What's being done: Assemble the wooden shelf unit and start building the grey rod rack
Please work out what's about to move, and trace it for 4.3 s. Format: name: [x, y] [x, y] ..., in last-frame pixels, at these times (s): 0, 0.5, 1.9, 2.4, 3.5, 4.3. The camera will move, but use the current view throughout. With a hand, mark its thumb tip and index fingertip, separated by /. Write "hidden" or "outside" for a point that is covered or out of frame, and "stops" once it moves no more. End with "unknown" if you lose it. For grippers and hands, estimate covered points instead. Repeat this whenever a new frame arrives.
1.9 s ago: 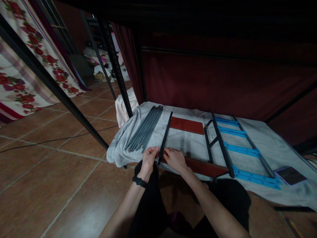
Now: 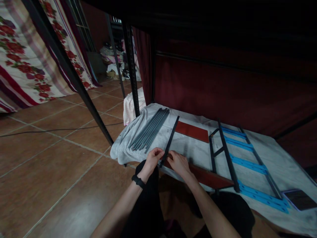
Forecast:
left hand: [165, 152]/[163, 154] [167, 153]/[164, 155] [160, 153]/[160, 154] [163, 165]/[160, 164] [161, 165]/[159, 166] [162, 164]/[159, 167]
right hand: [169, 157]/[167, 156] [169, 157]/[167, 158] [177, 170]/[170, 162] [205, 196]/[206, 194] [219, 189]/[219, 184] [216, 193]/[219, 191]

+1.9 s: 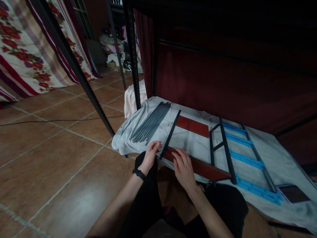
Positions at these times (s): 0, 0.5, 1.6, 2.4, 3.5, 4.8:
left hand: [160, 145]/[160, 146] [163, 157]/[160, 156] stops
right hand: [176, 161]/[170, 153] [202, 186]/[203, 185] [216, 181]/[216, 177] [213, 184]/[216, 183] stops

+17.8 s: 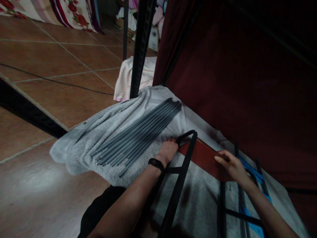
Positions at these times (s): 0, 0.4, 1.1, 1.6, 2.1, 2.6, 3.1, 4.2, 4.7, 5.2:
left hand: [174, 146]/[175, 149] [173, 146]/[174, 149] [171, 141]/[172, 141] [168, 138]/[171, 137] [182, 136]/[185, 138] [183, 135]/[187, 139] [185, 136]/[191, 139] [186, 136]/[191, 137] [187, 136]/[191, 137] [188, 135]/[185, 135]
right hand: [215, 157]/[216, 158] [215, 157]/[216, 158] [214, 157]/[214, 158] [213, 156]/[214, 157] [208, 153]/[204, 146] [207, 154]/[203, 148] [207, 152]/[203, 147] [201, 148]/[196, 140] [198, 145]/[191, 137] [197, 145]/[190, 137]

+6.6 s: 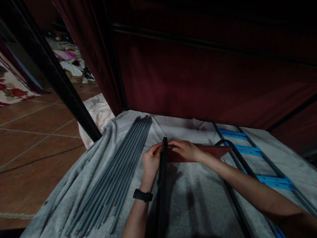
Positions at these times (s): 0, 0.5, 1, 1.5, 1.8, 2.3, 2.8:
black metal shelf frame with red-brown wooden boards: [196, 194] [196, 194] [196, 195] [197, 195] [197, 196] [198, 197] [206, 213]
left hand: [161, 147]/[164, 145] [163, 146]/[163, 146] [164, 146]/[163, 149] [164, 146]/[164, 147] [164, 146]/[163, 148] [150, 144]/[150, 144] [131, 149]/[130, 149]
right hand: [173, 149]/[165, 147] [173, 149]/[166, 146] [173, 149]/[166, 145] [173, 149]/[166, 146] [173, 150]/[166, 146] [173, 150]/[167, 144] [196, 157]/[188, 144]

